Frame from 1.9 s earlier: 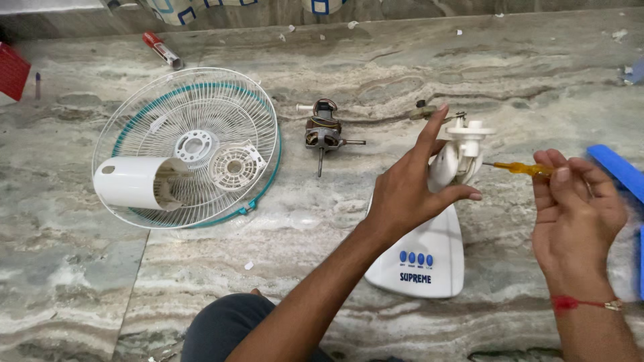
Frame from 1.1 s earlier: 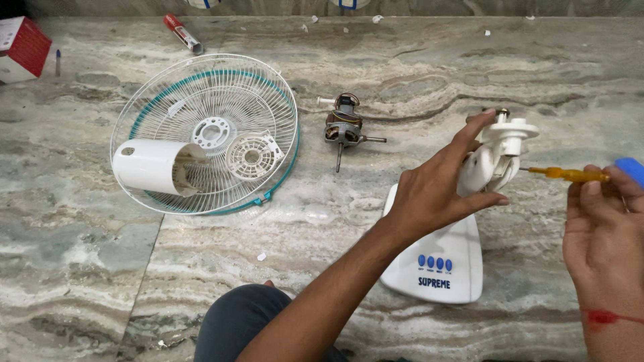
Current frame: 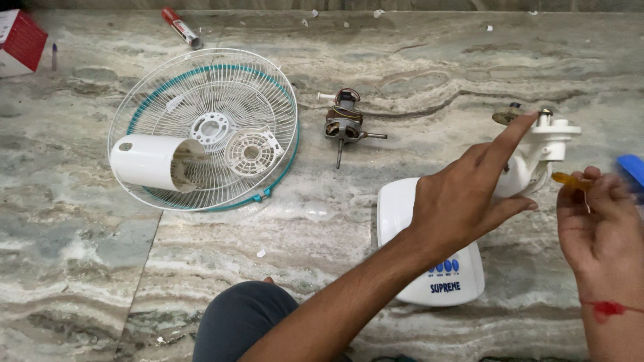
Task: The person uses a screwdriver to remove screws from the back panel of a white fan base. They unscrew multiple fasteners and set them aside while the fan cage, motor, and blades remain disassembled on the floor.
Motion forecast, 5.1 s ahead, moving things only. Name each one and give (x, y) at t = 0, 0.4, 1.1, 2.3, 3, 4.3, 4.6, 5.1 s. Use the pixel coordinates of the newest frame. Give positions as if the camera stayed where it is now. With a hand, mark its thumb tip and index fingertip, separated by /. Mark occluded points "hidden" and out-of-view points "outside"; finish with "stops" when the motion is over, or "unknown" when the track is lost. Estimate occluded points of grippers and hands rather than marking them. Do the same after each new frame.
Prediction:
white fan base with neck: (448, 256) (449, 257) (455, 252) (447, 222) (446, 231) (443, 247) stops
yellow screwdriver: (571, 181) (582, 175) (584, 176) (572, 173) (530, 176) (525, 187) (524, 188) (535, 194)
left hand: (540, 213)/(525, 114) (536, 212)/(521, 116) (535, 214)/(517, 117) (483, 190)/(473, 104) (445, 173)/(439, 97) (461, 157)/(458, 120) (464, 162)/(465, 125) (462, 162)/(465, 123)
right hand: (600, 179)/(605, 179) (612, 179)/(616, 172) (633, 173)/(629, 170) (622, 172)/(627, 178) (540, 183)/(571, 177) (520, 197)/(533, 179) (534, 189)/(550, 205) (519, 189)/(537, 175)

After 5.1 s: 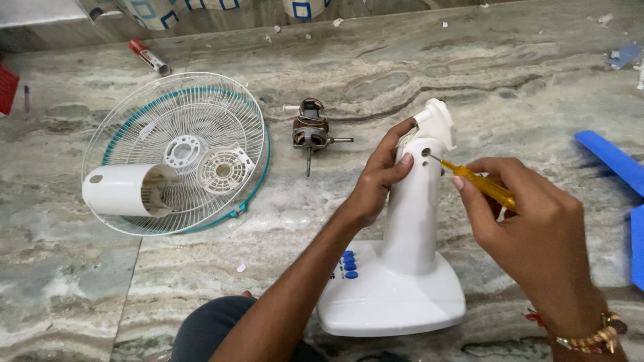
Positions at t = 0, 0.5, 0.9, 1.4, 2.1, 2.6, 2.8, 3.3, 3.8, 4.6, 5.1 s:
white fan base with neck: (406, 241) (404, 237) (398, 227) (396, 211) (399, 196) (406, 192) (402, 197) (411, 196) (417, 189) (420, 183) (426, 187)
yellow screwdriver: (473, 181) (508, 167) (511, 189) (479, 226) (472, 230) (479, 216) (476, 216) (490, 214) (499, 208) (533, 234) (526, 233)
left hand: (412, 157)/(413, 120) (402, 147)/(402, 112) (394, 141)/(387, 122) (407, 172)/(387, 150) (377, 155)/(366, 155) (359, 159)/(366, 170) (356, 168)/(363, 181) (362, 183)/(361, 171) (372, 181)/(370, 168) (377, 195)/(357, 164) (389, 242)/(368, 192)
right hand: (457, 179)/(472, 163) (524, 170)/(523, 165) (508, 194)/(496, 197) (446, 236)/(445, 215) (449, 243)/(432, 217) (449, 229)/(442, 205) (449, 232)/(441, 207) (457, 221)/(458, 198) (465, 204)/(479, 175) (498, 235)/(502, 227) (493, 235)/(492, 230)

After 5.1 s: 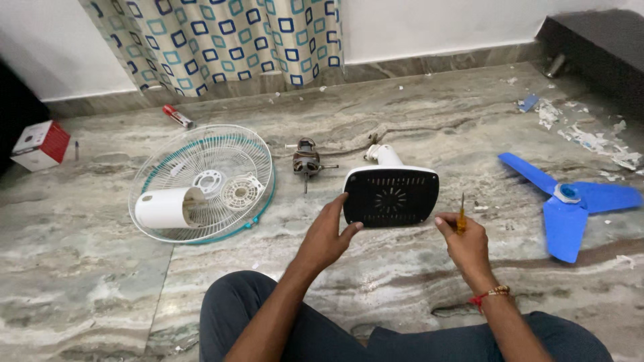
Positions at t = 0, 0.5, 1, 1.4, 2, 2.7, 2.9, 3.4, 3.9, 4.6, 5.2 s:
yellow screwdriver: (461, 218) (453, 246) (461, 210) (458, 190) (459, 189) (449, 192) (449, 193) (452, 192) (459, 182) (471, 185) (469, 184)
left hand: (362, 224)/(345, 191) (385, 263)/(376, 218) (385, 222)/(375, 177) (343, 185)/(320, 161) (360, 200)/(346, 175) (362, 202)/(350, 179) (362, 200)/(350, 181) (358, 179)/(351, 174) (344, 166)/(344, 166) (343, 168)/(346, 159) (344, 166)/(343, 160)
right hand: (439, 222)/(439, 220) (433, 248)/(436, 238) (439, 212)/(443, 205) (445, 192)/(446, 190) (447, 190)/(443, 196) (439, 189)/(434, 194) (439, 190)/(434, 197) (444, 188)/(436, 197) (447, 181)/(445, 177) (452, 180)/(451, 184) (450, 180)/(449, 182)

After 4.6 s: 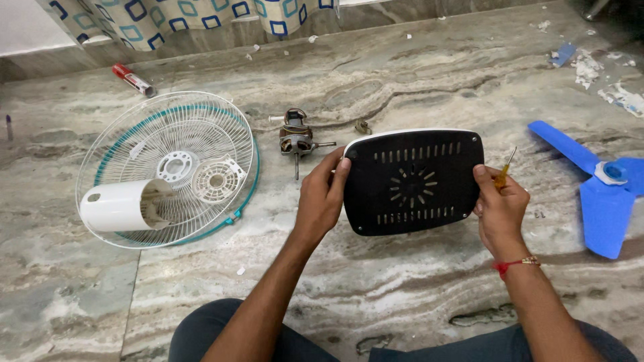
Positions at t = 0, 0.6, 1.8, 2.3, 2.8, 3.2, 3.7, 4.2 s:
white fan base with neck: (413, 181) (411, 181) (415, 179) (405, 179) (407, 173) (409, 154) (418, 157) (423, 161)
yellow screwdriver: (502, 175) (501, 174) (499, 173) (503, 173) (448, 151) (412, 169) (406, 174) (409, 179)
left hand: (345, 162)/(347, 148) (346, 161)/(344, 151) (371, 183)/(356, 133) (369, 185)/(360, 138) (370, 181)/(359, 134) (371, 172)/(354, 124) (375, 177)/(360, 127) (381, 183)/(366, 132)
right hand: (479, 169)/(476, 173) (478, 169)/(474, 171) (479, 169)/(474, 173) (507, 168)/(492, 154) (445, 162)/(454, 148) (410, 172)/(411, 157) (399, 175)/(403, 163) (400, 178)/(404, 168)

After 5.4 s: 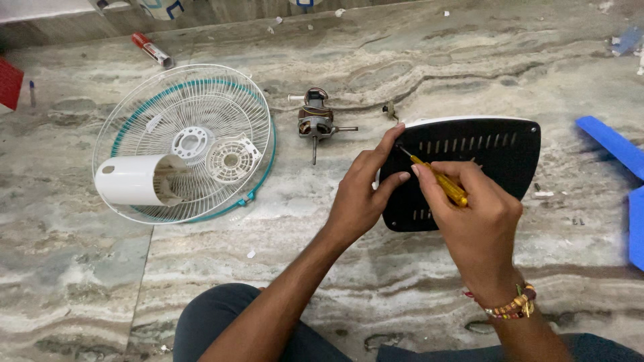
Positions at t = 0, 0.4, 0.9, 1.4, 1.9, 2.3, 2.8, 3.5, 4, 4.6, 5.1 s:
white fan base with neck: (458, 159) (457, 160) (452, 157) (440, 165) (442, 159) (443, 164) (445, 158) stops
yellow screwdriver: (437, 177) (436, 178) (419, 161) (443, 172) (442, 171) (446, 164) (443, 161) (444, 167) (435, 170) stops
left hand: (409, 178)/(398, 123) (409, 180)/(392, 122) (408, 179)/(396, 124) (406, 180)/(394, 126) (403, 178)/(391, 124) (402, 173)/(391, 119) (400, 169)/(389, 112) (398, 175)/(399, 122) (397, 171)/(398, 119) stops
right hand: (420, 171)/(436, 164) (422, 174)/(435, 163) (427, 181)/(425, 161) (449, 172)/(463, 163) (439, 173)/(452, 167) (446, 169)/(449, 156) (443, 166)/(444, 153) (442, 169)/(445, 158) (437, 175)/(436, 163) stops

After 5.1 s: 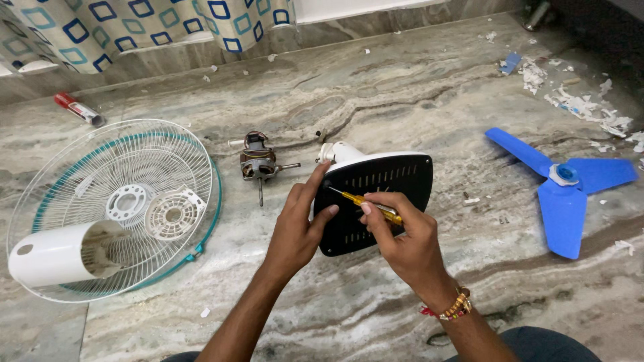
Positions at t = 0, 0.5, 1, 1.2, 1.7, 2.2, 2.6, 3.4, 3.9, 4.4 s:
white fan base with neck: (370, 189) (371, 190) (370, 190) (372, 191) (379, 194) stops
yellow screwdriver: (366, 204) (367, 205) (346, 199) (357, 204) (353, 206) (363, 209) (360, 208) (342, 200) (371, 206) (365, 192)
right hand: (368, 209)/(367, 197) (366, 208)/(371, 198) (355, 220)/(357, 201) (357, 217)/(365, 195) (352, 218)/(360, 200) (356, 213)/(370, 200) (356, 214)/(368, 199) (359, 222)/(350, 203) (371, 207)/(378, 196) (375, 210)/(370, 196)

